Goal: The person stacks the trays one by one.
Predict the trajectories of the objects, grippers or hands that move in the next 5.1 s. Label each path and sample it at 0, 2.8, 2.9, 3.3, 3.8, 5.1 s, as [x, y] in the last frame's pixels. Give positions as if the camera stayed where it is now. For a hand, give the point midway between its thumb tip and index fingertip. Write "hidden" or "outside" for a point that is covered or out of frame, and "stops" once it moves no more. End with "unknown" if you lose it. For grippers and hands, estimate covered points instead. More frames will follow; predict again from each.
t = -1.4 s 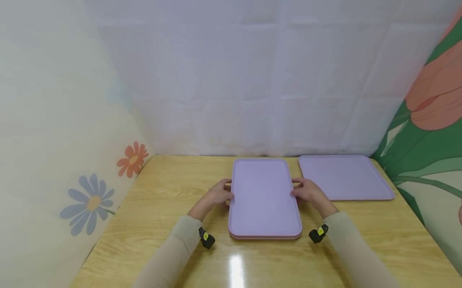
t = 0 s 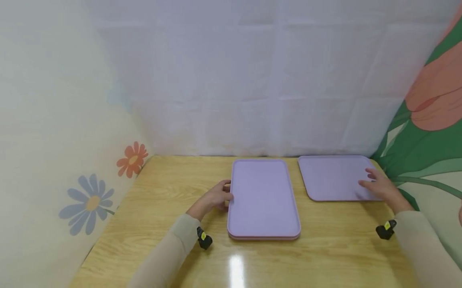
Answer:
purple rectangular tray: [342, 178] [313, 178] [312, 179] [292, 189] [275, 205] [271, 186]
left hand: [218, 189] [218, 189] [218, 189] [214, 178] [222, 177] [223, 185]
right hand: [346, 175] [345, 185] [344, 185] [324, 184] [307, 184] [287, 176]

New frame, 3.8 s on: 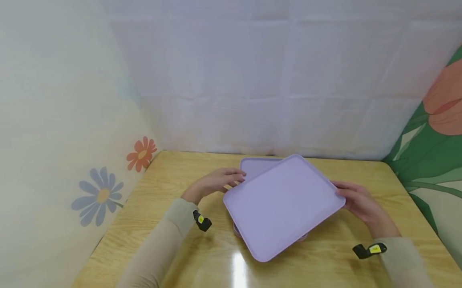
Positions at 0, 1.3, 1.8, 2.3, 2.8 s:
purple rectangular tray: [282, 206] [278, 186] [276, 188] [274, 187] [272, 188]
right hand: [316, 186] [295, 176] [292, 178] [288, 177] [285, 179]

